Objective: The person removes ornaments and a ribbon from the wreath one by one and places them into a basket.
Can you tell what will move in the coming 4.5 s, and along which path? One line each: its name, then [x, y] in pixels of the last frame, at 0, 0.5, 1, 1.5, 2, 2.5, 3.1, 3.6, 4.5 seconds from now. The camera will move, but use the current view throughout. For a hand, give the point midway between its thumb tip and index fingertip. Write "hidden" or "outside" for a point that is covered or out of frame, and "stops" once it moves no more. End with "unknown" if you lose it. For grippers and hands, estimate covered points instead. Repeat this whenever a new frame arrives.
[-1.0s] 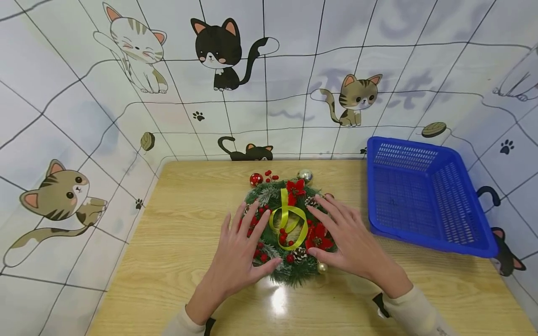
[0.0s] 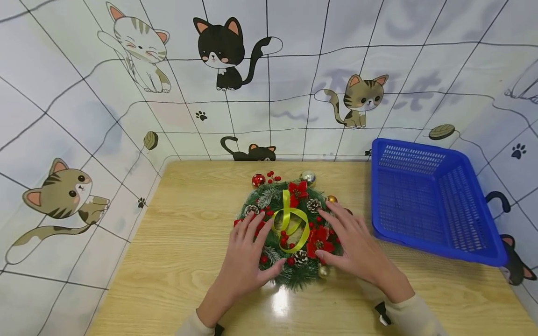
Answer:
right hand: [321, 231] [321, 236] [319, 242] [321, 251] [325, 257] [324, 267] [325, 271] [326, 271] [331, 267]

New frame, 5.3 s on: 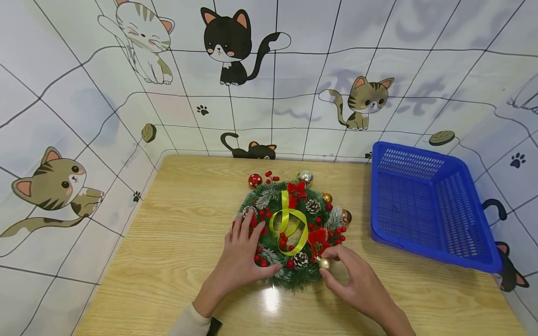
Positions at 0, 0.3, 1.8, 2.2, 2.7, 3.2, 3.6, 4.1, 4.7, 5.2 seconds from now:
small pale gold bauble: [324, 264] [325, 258] [332, 246] [337, 242] [345, 240] [354, 235] [360, 233] [363, 230] [373, 224] [382, 221]
left hand: [276, 244] [275, 245] [269, 239] [268, 240] [263, 238] stops
right hand: [325, 267] [327, 261] [333, 248] [339, 245] [347, 241] [356, 238] [362, 234] [366, 231] [377, 226] [384, 222]

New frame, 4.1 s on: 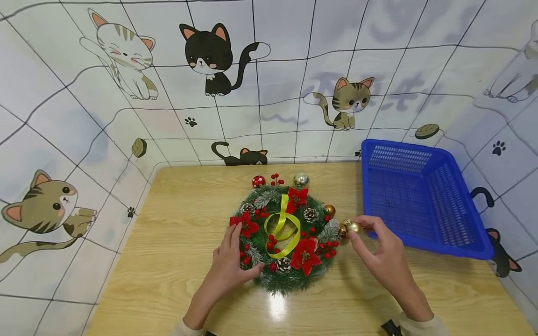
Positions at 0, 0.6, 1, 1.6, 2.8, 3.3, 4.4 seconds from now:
small pale gold bauble: [353, 228] [362, 222] [371, 218] [379, 212] [392, 210] [394, 211] [403, 213]
right hand: [356, 229] [366, 223] [374, 219] [382, 214] [396, 211] [399, 211] [406, 213]

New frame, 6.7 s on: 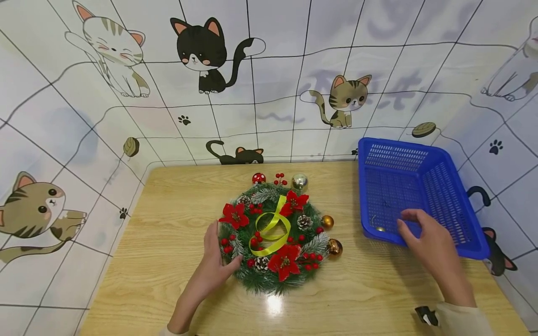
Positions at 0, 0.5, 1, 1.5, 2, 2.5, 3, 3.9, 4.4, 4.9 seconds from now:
large shiny bronze bauble: [335, 247] [335, 247] [335, 247] [335, 247] [335, 247] [335, 247] [335, 247] [335, 247] [335, 247] [327, 265]
left hand: [233, 237] [236, 238] [235, 239] [241, 240] [244, 240] [244, 240] [244, 240] [238, 239] stops
right hand: [403, 219] [398, 220] [395, 220] [384, 222] [368, 228] [363, 235] [350, 241] [340, 248] [337, 250] [331, 257]

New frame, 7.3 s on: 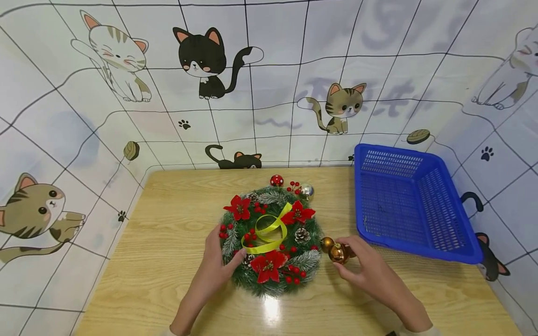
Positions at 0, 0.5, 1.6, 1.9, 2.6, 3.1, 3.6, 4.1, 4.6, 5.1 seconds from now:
large shiny bronze bauble: [339, 254] [340, 249] [346, 244] [348, 241] [351, 233] [355, 229] [359, 226] [364, 224] [372, 218] [380, 217]
right hand: [339, 254] [340, 251] [346, 245] [349, 243] [353, 235] [357, 231] [360, 226] [365, 224] [373, 218] [381, 219]

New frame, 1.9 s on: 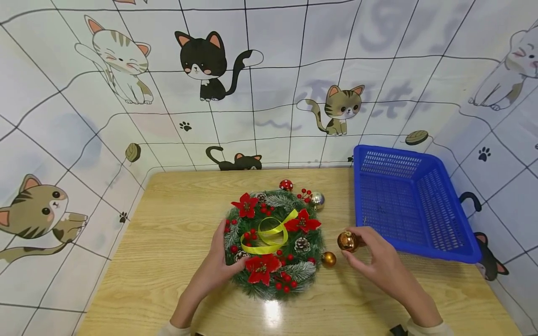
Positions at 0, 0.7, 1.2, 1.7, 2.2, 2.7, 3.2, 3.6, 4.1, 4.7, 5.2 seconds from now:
large shiny bronze bauble: [347, 241] [351, 233] [355, 229] [358, 225] [364, 223] [372, 218] [379, 217] [384, 218] [388, 217] [391, 216] [395, 217]
right hand: [349, 243] [353, 235] [357, 231] [360, 226] [364, 224] [373, 218] [380, 218] [385, 218] [389, 218] [393, 217] [395, 216]

